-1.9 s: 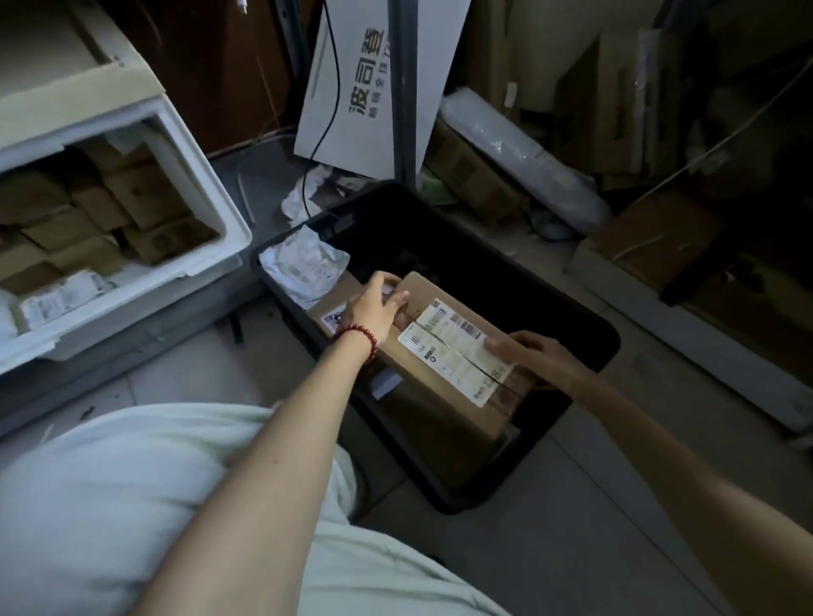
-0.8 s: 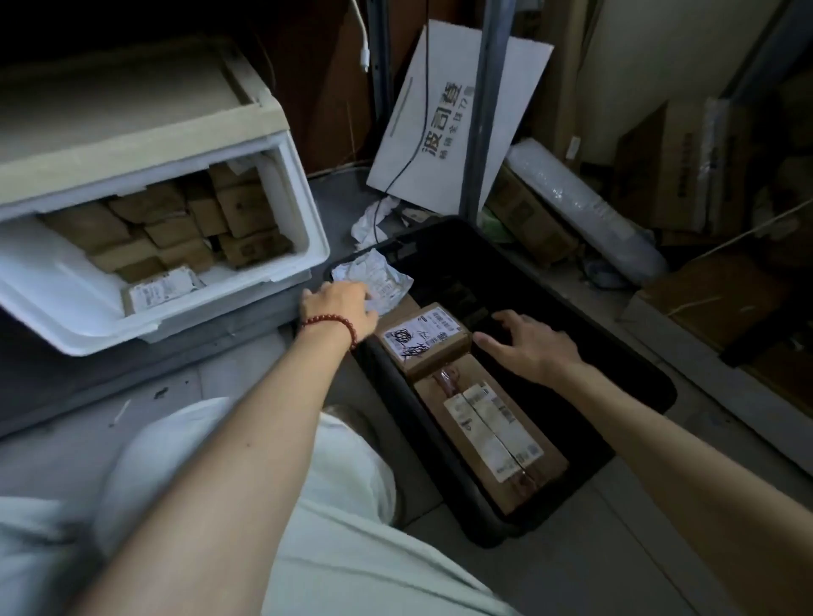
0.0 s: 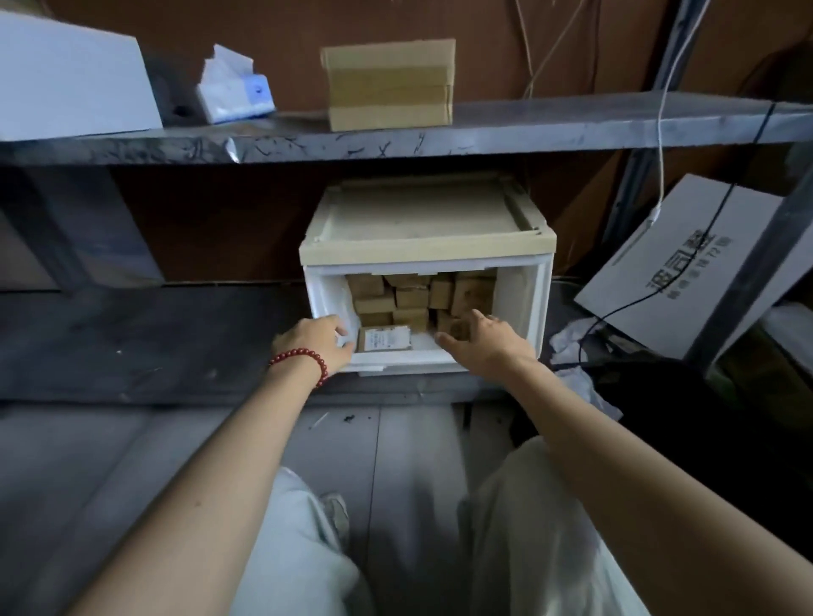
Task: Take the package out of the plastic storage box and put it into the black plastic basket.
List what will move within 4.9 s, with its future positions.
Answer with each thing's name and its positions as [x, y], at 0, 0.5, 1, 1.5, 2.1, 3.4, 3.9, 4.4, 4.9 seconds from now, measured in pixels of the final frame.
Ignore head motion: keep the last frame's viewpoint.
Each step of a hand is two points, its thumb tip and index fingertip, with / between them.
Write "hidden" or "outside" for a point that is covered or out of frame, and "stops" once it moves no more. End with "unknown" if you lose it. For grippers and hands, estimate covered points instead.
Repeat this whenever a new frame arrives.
small flat cardboard box with label and red-printed tape: [385, 339] [385, 339] [385, 339] [386, 336] [395, 337] [409, 326] [409, 320] [376, 324] [397, 329]
left hand: [351, 337]/[347, 331] [382, 335]/[374, 325] [380, 332]/[375, 318] [388, 345]/[378, 329] [383, 333]/[368, 335] [387, 309]/[385, 293] [386, 320]/[373, 310] [352, 299]/[343, 309] [365, 292]/[355, 300]
right hand: [436, 330]/[465, 314] [409, 332]/[433, 318] [419, 322]/[441, 309] [409, 330]/[420, 325] [405, 336]/[417, 338] [435, 314]/[441, 338] [427, 329]/[432, 335] [434, 333]/[406, 302] [437, 320]/[420, 320]

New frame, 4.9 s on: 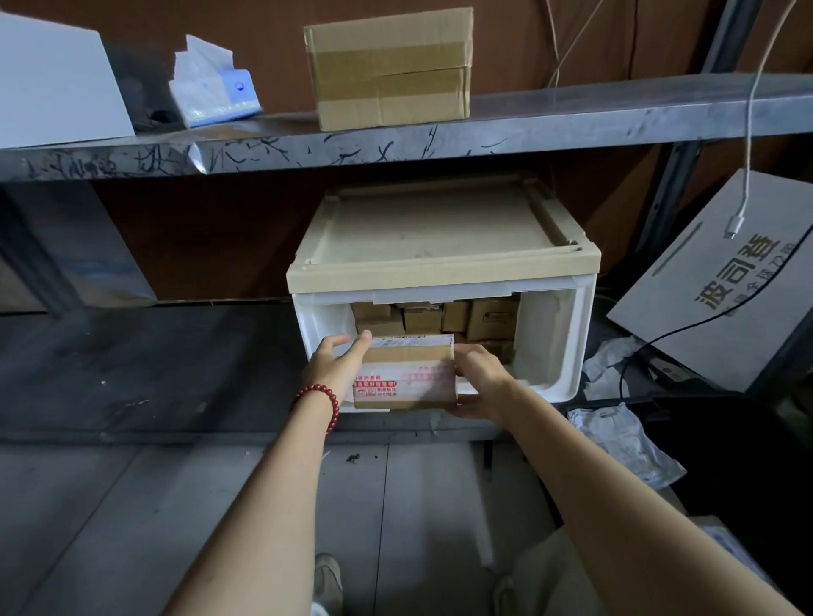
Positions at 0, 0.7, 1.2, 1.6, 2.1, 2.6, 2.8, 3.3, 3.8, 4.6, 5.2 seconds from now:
small flat cardboard box with label and red-printed tape: [404, 371] [404, 356] [415, 370] [545, 384] outside outside outside outside outside outside hidden
left hand: [363, 328]/[353, 336] [376, 326]/[352, 336] [391, 343]/[374, 344] [506, 357]/[493, 344] [771, 443]/[757, 413] outside outside outside outside outside [539, 383]/[519, 349]
right hand: [454, 363]/[432, 361] [461, 344]/[450, 371] [456, 335]/[452, 364] [590, 384]/[594, 393] outside outside outside outside outside outside [608, 395]/[643, 363]

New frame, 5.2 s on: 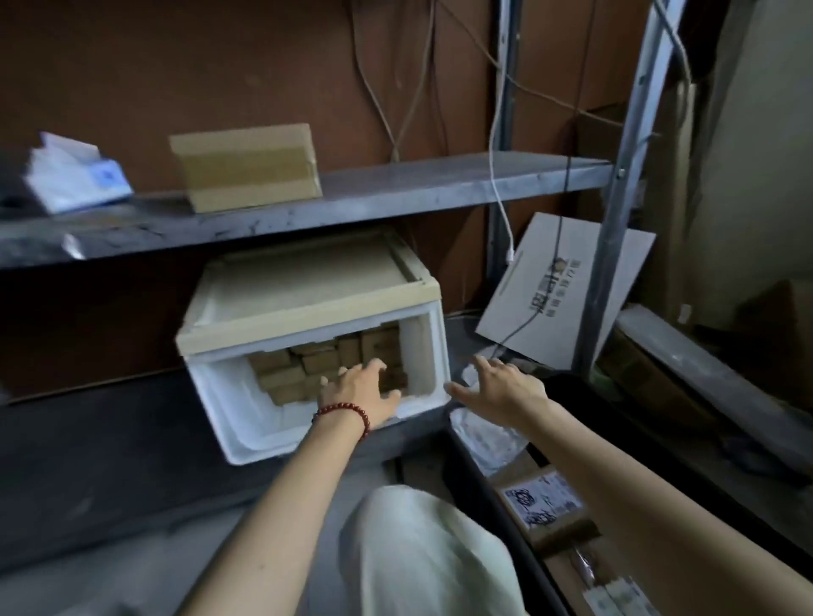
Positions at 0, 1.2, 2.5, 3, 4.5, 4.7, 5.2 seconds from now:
white padded mailer: hidden hidden [399, 365] [350, 364] [328, 393] [329, 390] [386, 378]
left hand: [399, 385]/[386, 363] [357, 363]/[347, 351] [396, 343]/[395, 342] [340, 345]/[339, 353] [290, 406]/[285, 392] [284, 389]/[282, 391] [360, 374]/[353, 369]
right hand: [444, 382]/[470, 357] [381, 388]/[405, 346] [397, 385]/[405, 354] [368, 394]/[396, 362] [364, 388]/[375, 391] [364, 374]/[379, 386] [416, 379]/[427, 367]

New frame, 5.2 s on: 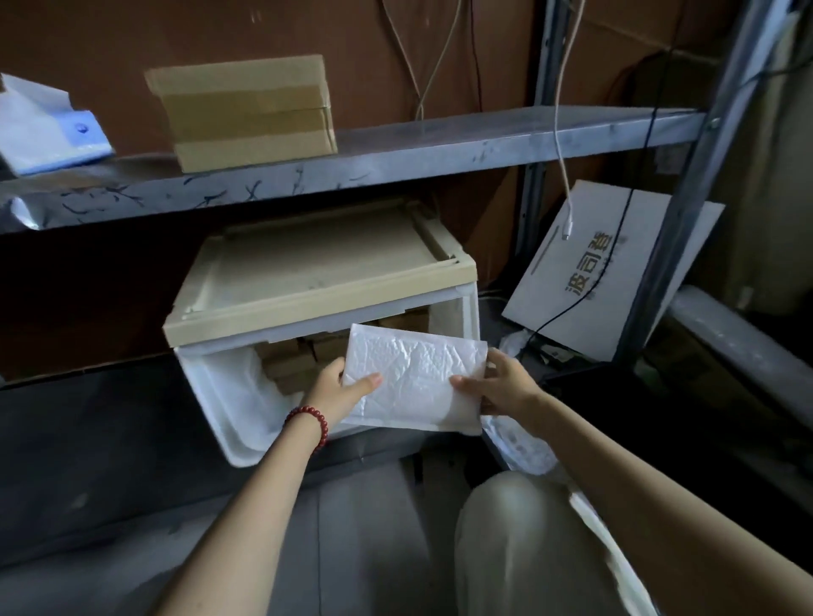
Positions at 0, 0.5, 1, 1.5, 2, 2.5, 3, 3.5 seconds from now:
white padded mailer: [414, 380] [610, 392] [625, 438] [546, 443] [529, 439] [522, 445] stops
left hand: [382, 373]/[373, 366] [570, 378]/[547, 367] [585, 410]/[566, 378] [538, 440]/[523, 406] [526, 435]/[515, 401] [497, 428]/[480, 391] [288, 415]/[262, 371] [278, 440]/[246, 394]
right hand: [450, 380]/[461, 364] [653, 406]/[662, 394] [651, 461]/[683, 446] [568, 466]/[593, 446] [547, 467]/[553, 446] [519, 440]/[532, 400] [350, 391]/[374, 349] [323, 417]/[346, 363]

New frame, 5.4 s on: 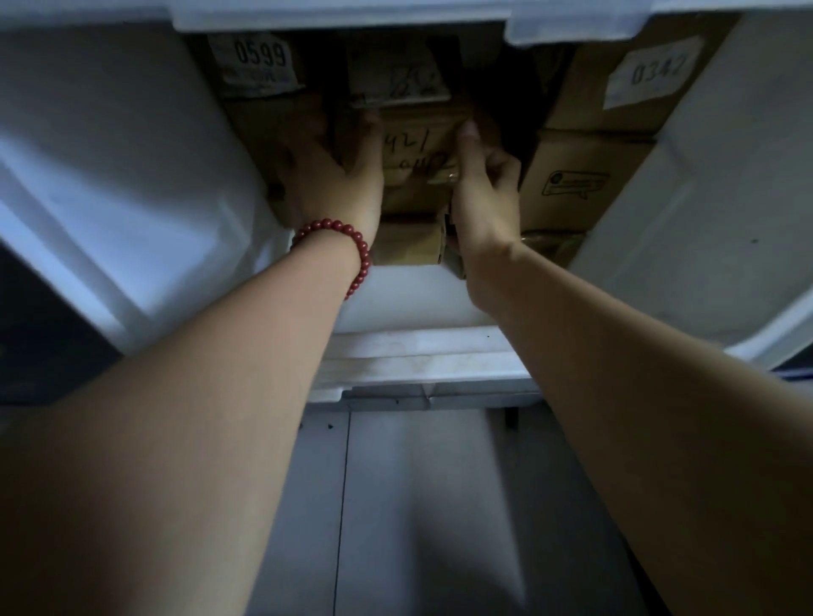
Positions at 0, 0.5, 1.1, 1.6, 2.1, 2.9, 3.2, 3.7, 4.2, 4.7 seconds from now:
tape-wrapped brown parcel with scribbled label: [401, 133] [447, 216] hidden hidden hidden [598, 515] [540, 508] [583, 603] hidden hidden
left hand: [365, 103]/[331, 127] [438, 173]/[348, 140] unknown
right hand: [463, 127]/[463, 153] [495, 257]/[473, 273] unknown

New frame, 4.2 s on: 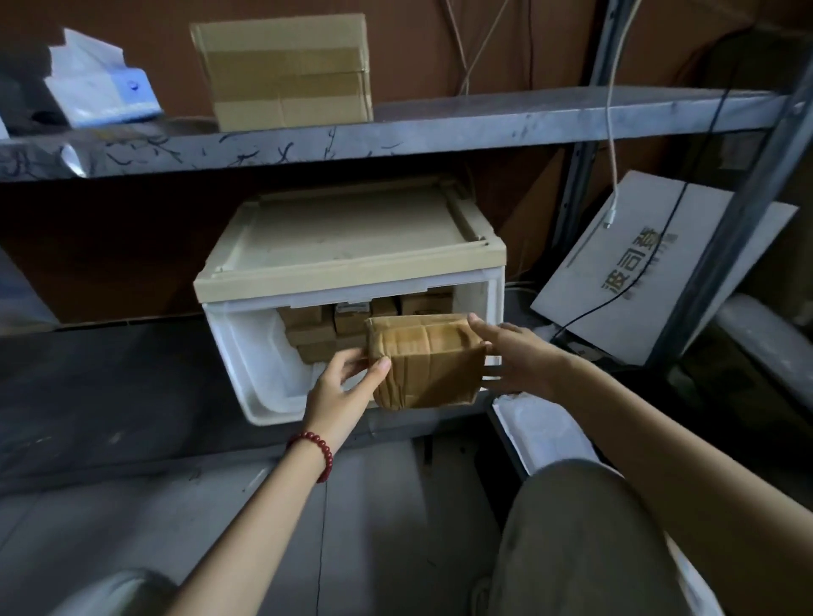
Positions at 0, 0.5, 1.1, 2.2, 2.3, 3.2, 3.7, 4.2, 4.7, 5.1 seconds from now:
tape-wrapped brown parcel with scribbled label: [427, 361] [704, 429] outside outside outside hidden hidden hidden hidden hidden
left hand: [389, 358]/[375, 348] [704, 370]/[656, 365] outside/[741, 515] outside outside/[800, 586] [364, 344]/[341, 305] [269, 399]/[254, 365] [327, 359]/[310, 335] [342, 345]/[327, 316] [344, 334]/[332, 308]
right hand: [464, 317]/[471, 334] [734, 410]/[733, 415] outside outside outside [442, 344]/[461, 300] [352, 364]/[382, 329] [356, 365]/[379, 341] [367, 349]/[380, 323] [369, 341]/[371, 310]

